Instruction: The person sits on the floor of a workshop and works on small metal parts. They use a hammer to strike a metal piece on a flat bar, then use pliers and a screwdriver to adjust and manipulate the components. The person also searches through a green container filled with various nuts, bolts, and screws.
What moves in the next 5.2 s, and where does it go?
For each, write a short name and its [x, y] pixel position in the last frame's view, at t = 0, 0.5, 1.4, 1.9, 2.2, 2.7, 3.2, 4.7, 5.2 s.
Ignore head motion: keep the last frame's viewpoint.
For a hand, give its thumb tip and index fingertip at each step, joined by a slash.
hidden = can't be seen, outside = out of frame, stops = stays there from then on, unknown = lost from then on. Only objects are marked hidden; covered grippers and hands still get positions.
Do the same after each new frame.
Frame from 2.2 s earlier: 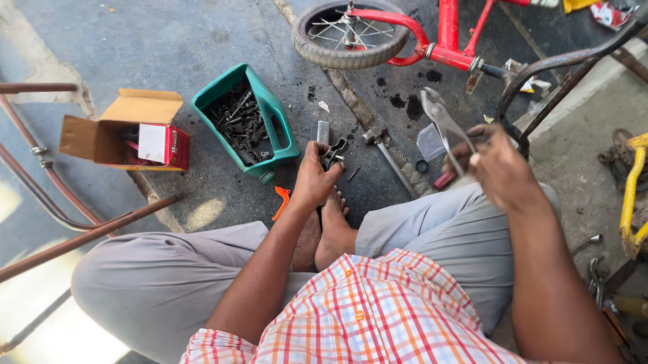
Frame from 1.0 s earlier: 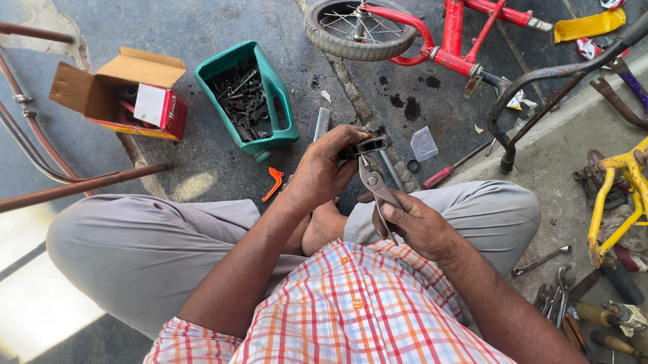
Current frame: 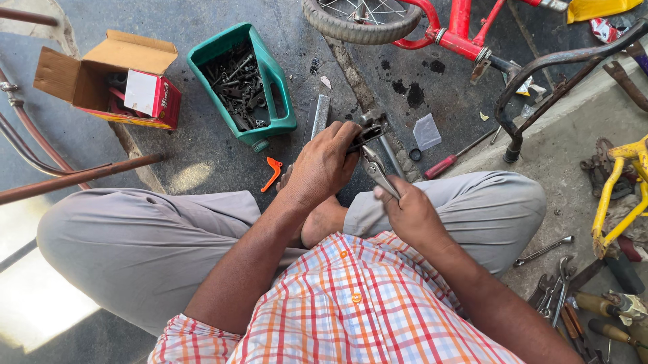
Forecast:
steel slip-joint pliers: [380, 175] [376, 176] [368, 145] [361, 151] [374, 162] stops
black brake lever bracket: [366, 135] [367, 142] [303, 120] [325, 144] [330, 141] [328, 147] [321, 145] [324, 147] [301, 144]
left hand: [356, 152]/[355, 133] [356, 158]/[357, 137] [309, 132]/[301, 120] [325, 159]/[318, 131] [326, 160]/[318, 133] [326, 164]/[319, 144] [328, 158]/[316, 141] [329, 164]/[323, 144] [301, 138]/[303, 141]
right hand: [377, 189]/[383, 193] [377, 205]/[376, 211] [372, 160]/[382, 159] [360, 138]/[367, 126] [327, 155]/[332, 121] [330, 157]/[327, 128] [334, 147]/[335, 124] [339, 141]/[342, 134] [360, 151]/[356, 146]

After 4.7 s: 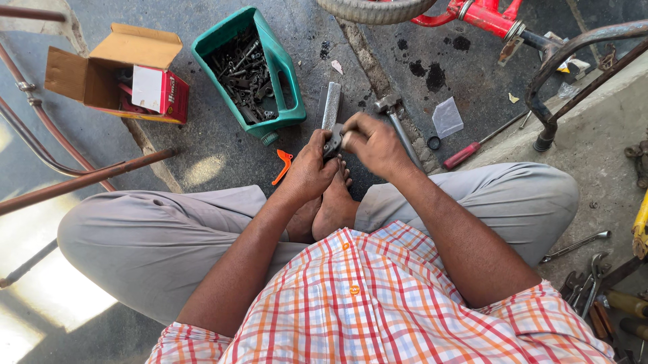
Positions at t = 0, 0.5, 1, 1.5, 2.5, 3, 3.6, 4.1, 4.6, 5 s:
black brake lever bracket: [333, 142] [309, 138] [315, 146] [309, 150] [366, 171] [337, 161] [333, 151] [327, 158] [327, 152] [321, 147]
thin yellow-handled screwdriver: hidden hidden hidden hidden hidden [402, 225] [368, 218] [354, 203] [360, 200] [348, 201]
left hand: [338, 160]/[332, 138] [309, 131]/[311, 134] [317, 143]/[320, 141] [317, 150]/[329, 155] [359, 142]/[378, 151] [318, 131]/[345, 138] [341, 137]/[339, 140] [311, 124]/[327, 136] [322, 122]/[327, 130] [322, 122]/[323, 128]
right hand: [349, 135]/[352, 127] [375, 140]/[371, 134] [365, 135]/[366, 123] [592, 302]/[601, 295] [638, 267]/[636, 263] [417, 248]/[413, 229] [376, 256]/[372, 235] [364, 236]/[352, 216] [374, 238]/[362, 218] [359, 237]/[347, 214]

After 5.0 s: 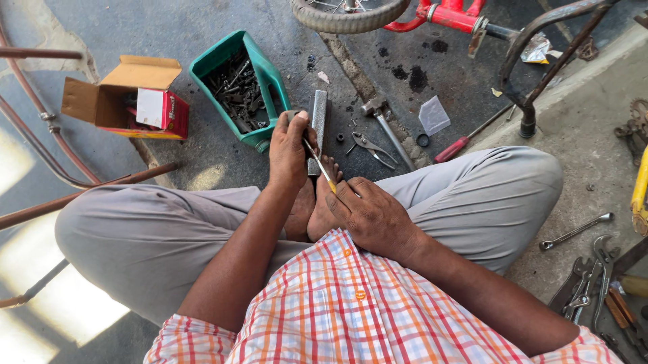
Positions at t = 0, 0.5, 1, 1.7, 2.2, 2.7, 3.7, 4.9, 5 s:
black brake lever bracket: [305, 138] [307, 139] [318, 145] [330, 177] [334, 185] [339, 176] [342, 158] [355, 111] [355, 111]
thin yellow-handled screwdriver: [329, 180] [333, 182] [390, 156] [403, 139] [404, 150] [409, 152] [419, 107] [408, 116] [408, 116]
left hand: [303, 113]/[306, 120] [307, 117]/[308, 124] [301, 113]/[337, 139] [342, 140]/[354, 177] [349, 150]/[347, 187] [358, 175]/[367, 166] [330, 130]/[340, 146] [332, 130]/[332, 115] [333, 130]/[330, 118]
right hand: [342, 215]/[329, 191] [342, 213]/[332, 192] [390, 162]/[383, 159] [407, 124]/[394, 140] [412, 130]/[400, 146] [420, 133]/[405, 148] [415, 102]/[408, 112] [359, 120]/[350, 104] [359, 121]/[350, 105]

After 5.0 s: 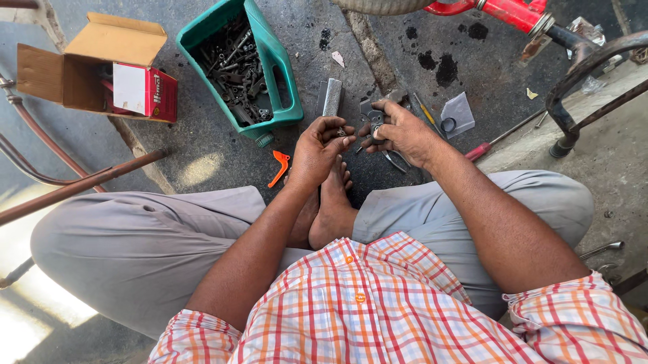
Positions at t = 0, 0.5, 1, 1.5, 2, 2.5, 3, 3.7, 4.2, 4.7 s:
black brake lever bracket: [374, 118] [362, 126] [355, 127] [317, 131] [338, 157] [306, 113] [365, 121] [351, 162] [352, 154] [350, 155]
orange brake lever: [279, 168] [279, 168] [279, 168] [279, 168] [279, 168] [279, 162] [279, 157] [281, 162] [326, 164] [330, 174]
left hand: [346, 140]/[343, 124] [270, 97]/[252, 85] [345, 131]/[349, 122] [324, 126]/[311, 115] [347, 159]/[344, 146] [317, 117]/[306, 99] [287, 162]/[281, 164] [282, 165]/[276, 165] [320, 181]/[322, 154] [324, 185]/[325, 159]
right hand: [377, 132]/[368, 107] [366, 140]/[358, 111] [353, 150]/[357, 119] [400, 109]/[400, 102] [448, 104]/[449, 98] [354, 98]/[355, 85] [354, 136]/[360, 126] [350, 165]/[347, 162] [354, 151]/[347, 144] [345, 171]/[348, 145]

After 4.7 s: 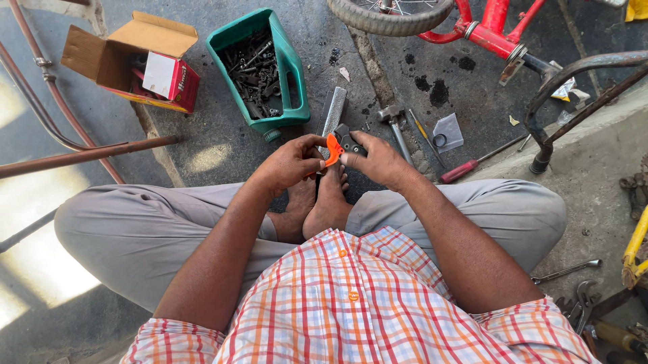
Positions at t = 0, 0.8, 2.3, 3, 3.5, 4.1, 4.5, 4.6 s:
black brake lever bracket: [350, 143] [343, 155] [331, 183] [355, 138] [353, 138] stops
orange brake lever: [332, 151] [323, 165] [310, 178] [338, 113] stops
left hand: [325, 164]/[328, 144] [328, 141]/[336, 157] [311, 120]/[313, 170] [338, 159]/[335, 126] [343, 159]/[337, 128] [351, 159]/[339, 135] stops
right hand: [345, 156]/[350, 135] [339, 170]/[343, 137] [336, 179]/[325, 153] [363, 141]/[365, 114] [360, 145]/[367, 116] [359, 145]/[366, 114] [356, 152]/[362, 117] [356, 152]/[360, 118]

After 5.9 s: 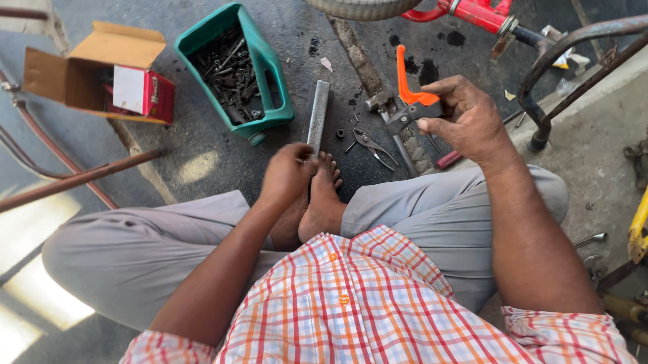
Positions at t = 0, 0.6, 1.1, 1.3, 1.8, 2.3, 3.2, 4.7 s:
black brake lever bracket: [410, 115] [415, 91] [379, 128] [368, 154] [378, 160] [378, 160] hidden hidden
orange brake lever: [407, 87] [425, 27] [368, 95] [353, 140] [341, 145] stops
small steel hammer: [395, 136] [395, 136] [395, 136] [395, 136] [392, 128] [365, 93] [325, 113] [326, 114]
small silver bolt: [355, 117] [333, 122] [316, 125] [310, 126] [309, 117] [309, 115] [309, 116] hidden
left hand: [316, 161]/[314, 152] [359, 122]/[360, 120] [327, 118]/[329, 120] [308, 130]/[311, 128] [310, 123]/[308, 121] stops
right hand: [418, 123]/[426, 89] [420, 102]/[424, 70] [386, 133]/[380, 109] [375, 155]/[364, 139] [388, 126]/[401, 114] [367, 109]/[378, 103] [337, 130]/[342, 120] [340, 132]/[345, 121]

